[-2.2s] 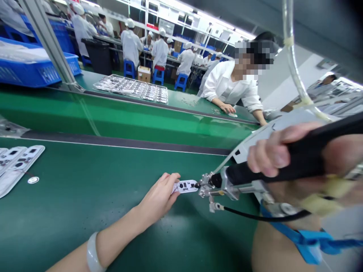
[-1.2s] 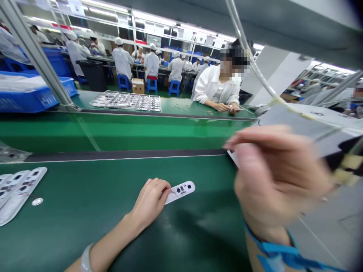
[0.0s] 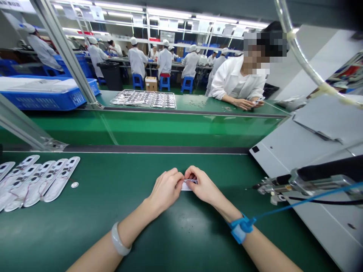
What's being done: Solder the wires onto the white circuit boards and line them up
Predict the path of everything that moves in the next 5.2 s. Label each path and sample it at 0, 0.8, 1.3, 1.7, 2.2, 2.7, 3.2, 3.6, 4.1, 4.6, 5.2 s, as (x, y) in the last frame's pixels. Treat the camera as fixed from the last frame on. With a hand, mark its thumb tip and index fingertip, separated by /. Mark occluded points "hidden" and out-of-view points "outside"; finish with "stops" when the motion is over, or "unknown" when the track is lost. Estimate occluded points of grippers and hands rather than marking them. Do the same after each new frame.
white oblong circuit board: (186, 184) (183, 190) (189, 186) (189, 185) (186, 185) (183, 186) (182, 187) (181, 187) (182, 184) (183, 182) (200, 187)
left hand: (180, 180)/(183, 184) (175, 184)/(183, 192) (175, 179)/(178, 183) (178, 184)/(178, 192) (176, 184)/(180, 180) (178, 184)/(180, 181) (177, 185)/(181, 180) (177, 185)/(181, 179) (177, 185)/(182, 180) (177, 185)/(182, 179) (178, 186)/(187, 190)
right hand: (191, 182)/(186, 180) (191, 183)/(184, 181) (180, 181)/(180, 184) (181, 182)/(184, 187) (185, 184)/(187, 189) (185, 185)/(186, 189) (185, 184)/(185, 187) (184, 183)/(185, 186) (184, 184)/(185, 186) (184, 183)/(185, 186) (195, 182)/(193, 181)

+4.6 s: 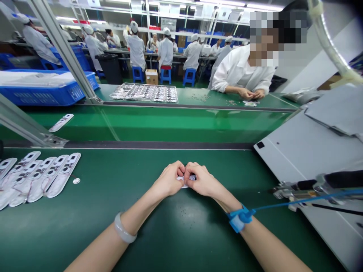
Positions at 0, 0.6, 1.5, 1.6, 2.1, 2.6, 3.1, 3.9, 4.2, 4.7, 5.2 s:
black hanging power tool with metal tip: (341, 181) (341, 181) (341, 181) (341, 181) (341, 181) (341, 181) (341, 181) (341, 181) (341, 181) (341, 181) outside
white oblong circuit board: (186, 181) (199, 184) (201, 185) (190, 184) (248, 108) stops
white oblong circuit board: (61, 122) (61, 122) (61, 122) (61, 122) (61, 122) (61, 122) (117, 122) (155, 137) (187, 150) (213, 182) (214, 189)
left hand: (179, 181)/(184, 175) (180, 182)/(189, 186) (175, 175)/(178, 166) (161, 159)/(159, 150) (159, 160)/(162, 160) (138, 139)/(138, 138) (117, 128)/(113, 127) unknown
right hand: (186, 179)/(187, 182) (197, 178)/(195, 178) (202, 189)/(203, 184) (195, 184)/(193, 181) (182, 154)/(181, 148) (182, 157)/(179, 158) (182, 159)/(178, 159) (182, 160)/(178, 159) (181, 161)/(175, 159) unknown

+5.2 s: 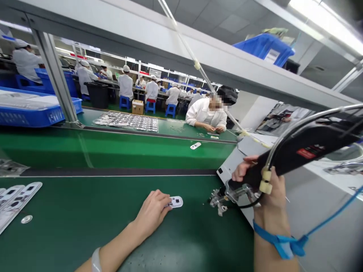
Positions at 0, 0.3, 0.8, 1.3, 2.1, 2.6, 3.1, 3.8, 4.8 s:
black hanging power tool with metal tip: (286, 157) (272, 155) (249, 152) (241, 150) (233, 152) (253, 157) (240, 151) (253, 150) (236, 153)
white oblong circuit board: (169, 202) (172, 203) (172, 200) (172, 200) (173, 200) (173, 196) (170, 195) (173, 197) (174, 201)
left hand: (169, 206)/(174, 203) (173, 211)/(178, 209) (174, 211)/(177, 210) (173, 212)/(177, 210) (173, 211)/(177, 211) (170, 206)/(174, 206) (170, 205)/(174, 206) (168, 206)/(174, 206) (174, 211)/(180, 210)
right hand: (266, 164)/(248, 161) (272, 155)/(250, 150) (244, 150)/(230, 149) (232, 149)/(223, 150) (223, 154)/(218, 152) (244, 150)/(240, 150) (220, 152)/(220, 154) (237, 153)/(234, 151) (218, 152)/(217, 152)

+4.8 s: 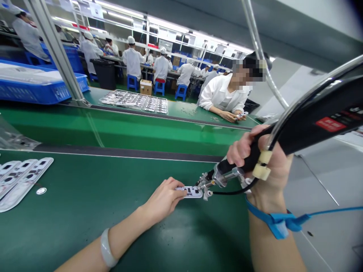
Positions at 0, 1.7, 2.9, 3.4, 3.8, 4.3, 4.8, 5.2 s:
black hanging power tool with metal tip: (289, 138) (320, 160) (275, 147) (302, 177) (318, 196) stops
white oblong circuit board: (188, 192) (185, 190) (185, 189) (176, 189) (175, 189) (170, 186) stops
left hand: (183, 196)/(189, 196) (179, 192)/(184, 186) (179, 192)/(182, 180) (169, 192)/(171, 184) (163, 184)/(164, 187) (163, 180)/(166, 182) (162, 181)/(164, 184) (159, 182)/(163, 184)
right hand: (259, 135)/(254, 135) outside/(330, 128) (251, 143)/(247, 147) unknown

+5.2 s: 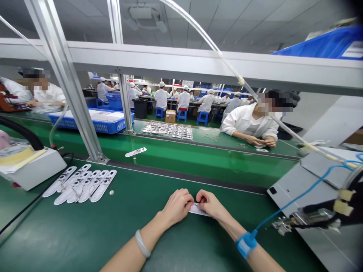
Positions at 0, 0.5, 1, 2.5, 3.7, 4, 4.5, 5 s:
left hand: (189, 202)/(193, 206) (187, 205)/(194, 212) (187, 200)/(192, 203) (187, 206)/(191, 203) (188, 208)/(192, 203) (187, 208)/(192, 202) (186, 208)/(192, 201) (190, 208)/(198, 215)
right hand: (200, 207)/(199, 202) (190, 196)/(194, 200) unknown

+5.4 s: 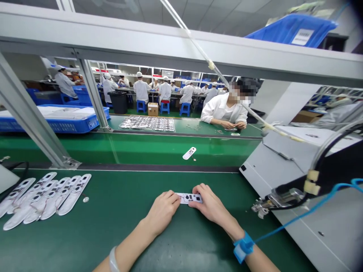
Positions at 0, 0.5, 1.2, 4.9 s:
white oblong circuit board: (188, 199) (188, 205) (187, 207) (206, 137)
white oblong circuit board: (189, 153) (189, 153) (189, 153) (170, 174)
left hand: (175, 202)/(181, 203) (170, 203)/(181, 204) (163, 190)/(169, 187) (152, 178)/(155, 175)
right hand: (191, 201)/(194, 197) (189, 208)/(196, 204) (187, 209)/(189, 202) (175, 167)/(175, 169)

